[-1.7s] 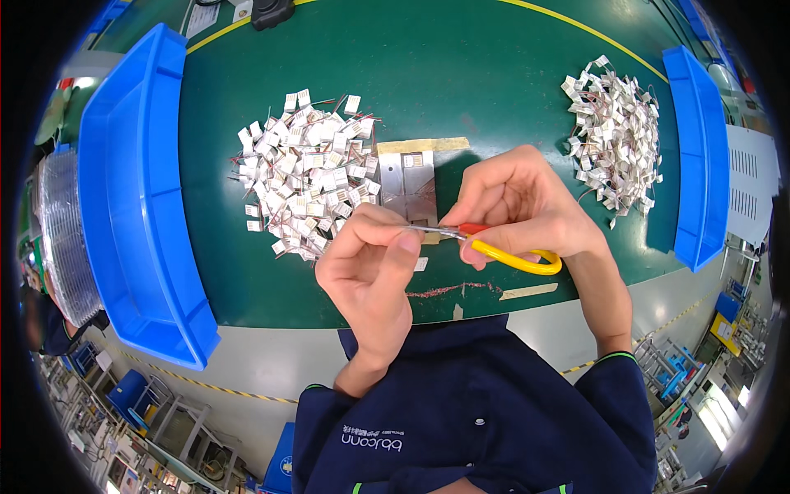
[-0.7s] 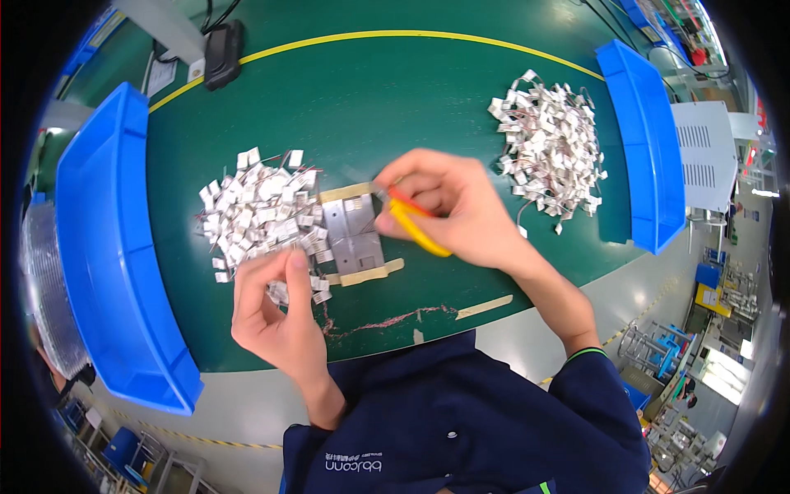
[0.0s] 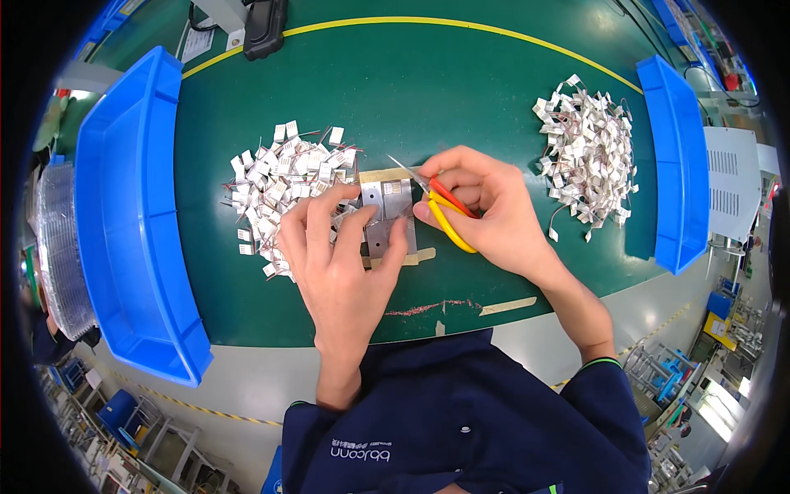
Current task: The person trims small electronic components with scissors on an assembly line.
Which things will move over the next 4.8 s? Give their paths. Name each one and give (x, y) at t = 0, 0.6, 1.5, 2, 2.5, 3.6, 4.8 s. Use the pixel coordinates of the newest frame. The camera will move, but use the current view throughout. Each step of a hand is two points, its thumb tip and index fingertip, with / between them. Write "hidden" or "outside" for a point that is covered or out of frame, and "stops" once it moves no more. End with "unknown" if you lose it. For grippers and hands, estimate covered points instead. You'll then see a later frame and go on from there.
yellow and red scissors: (442, 207) (444, 202) (449, 217) (444, 232) (438, 248) (463, 267) (584, 136)
small white wired component: (391, 189) (408, 203) (406, 223) (409, 241) hidden (398, 281) hidden
left hand: (377, 223)/(370, 215) (383, 236)/(376, 230) (397, 234)/(389, 216) (396, 232)/(393, 223) (392, 241)/(389, 236) (387, 255)/(385, 266) (291, 237)/(286, 238)
right hand: (425, 211)/(427, 179) (427, 202)/(428, 168) (416, 230)/(424, 179) (416, 249)/(420, 196) (413, 263)/(407, 214) (457, 268)/(428, 252) (575, 128)/(589, 108)

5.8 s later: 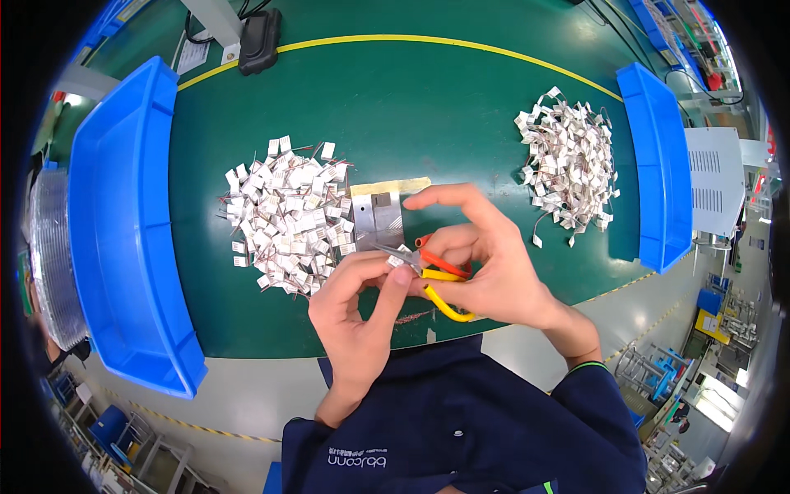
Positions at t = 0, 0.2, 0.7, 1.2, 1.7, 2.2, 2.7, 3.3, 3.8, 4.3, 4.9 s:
yellow and red scissors: (437, 274) (450, 234) (423, 236) (399, 194) (399, 185) (397, 185) (395, 180) (442, 232) (440, 232) (438, 236) (439, 210)
small white wired component: (396, 259) (405, 263) (403, 251) hidden hidden hidden hidden (383, 201) stops
small white wired component: hidden (403, 291) (398, 274) (393, 259) (393, 260) hidden hidden hidden hidden hidden (393, 256)
left hand: (406, 274)/(399, 262) (398, 280)/(392, 272) (390, 272)/(384, 267) (370, 238)/(367, 231) (369, 236)/(369, 229) (373, 245)/(369, 246) (382, 258)/(374, 265) (381, 259)/(372, 266) (382, 259)/(375, 265) (383, 260)/(376, 266) (382, 251)/(374, 247)
right hand: (425, 281)/(420, 205) (426, 257)/(429, 175) (414, 247)/(395, 194) (393, 201)/(387, 150) (392, 196)/(390, 148) (391, 198)/(391, 147) (388, 193)/(390, 158) (431, 231)/(425, 235) (430, 231)/(425, 235) (422, 234)/(416, 235) (414, 229)/(408, 201)

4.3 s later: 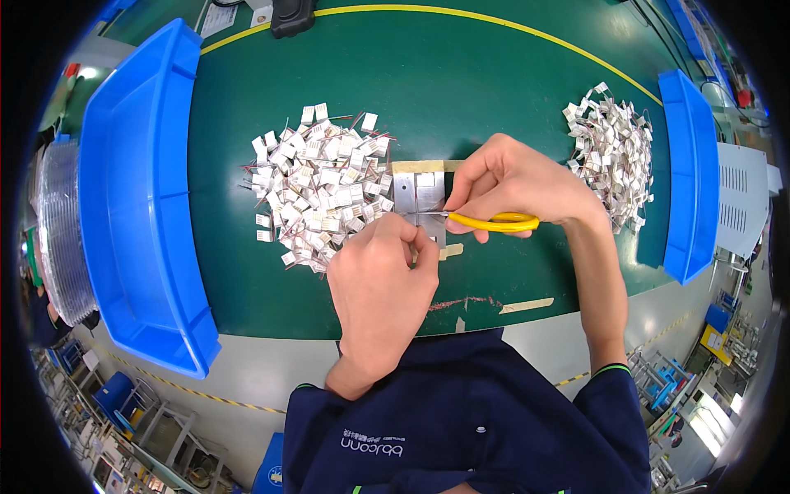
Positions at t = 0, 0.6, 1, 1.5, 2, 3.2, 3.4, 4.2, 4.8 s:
yellow and red scissors: (479, 221) (488, 195) (469, 212) (477, 214) (470, 227) (469, 226) (468, 231) (501, 253) (505, 262)
small white wired component: hidden (434, 240) (433, 220) (435, 219) (426, 235) (428, 232) (429, 237) (438, 266) (438, 277)
left hand: (418, 242)/(410, 248) (422, 234)/(413, 229) (420, 227)/(412, 213) (420, 227)/(416, 214) (413, 229)/(409, 216) (414, 228)/(411, 217) (413, 227)/(411, 218) (419, 246)/(416, 246) (429, 251)/(421, 261)
right hand: (464, 218)/(456, 218) (460, 213)/(454, 182) (441, 230)/(445, 183) (442, 224)/(457, 178) (439, 239)/(445, 196) (437, 239)/(448, 190) (437, 243)/(445, 196) (481, 251)/(465, 236) (486, 259)/(468, 245)

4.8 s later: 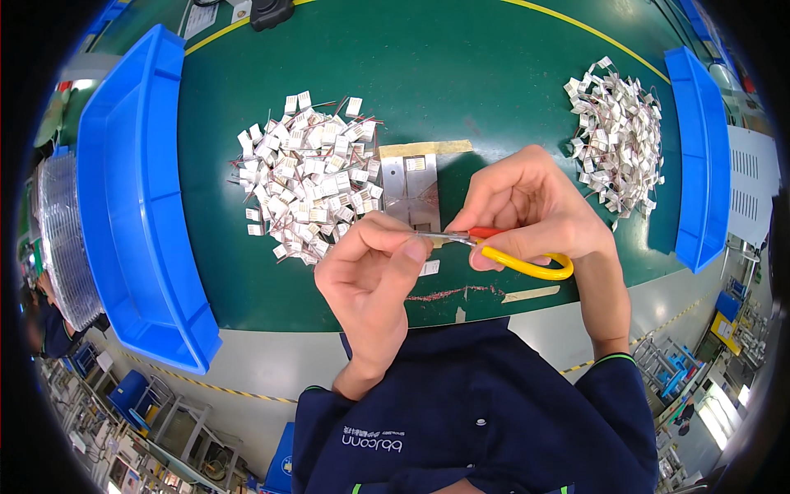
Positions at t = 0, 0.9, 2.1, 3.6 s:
yellow and red scissors: (502, 251) (489, 201) (470, 171) (492, 164)
small white wired component: (415, 164) (415, 164) (414, 170) (453, 187)
small white wired component: (430, 268) (403, 245) hidden hidden
left hand: (419, 241)/(411, 251) (390, 235)/(384, 232) (388, 195)/(381, 186) (403, 226)/(390, 202)
right hand: (480, 248)/(461, 234) (463, 199)/(458, 188) (457, 169)/(457, 152) (460, 177)/(458, 143)

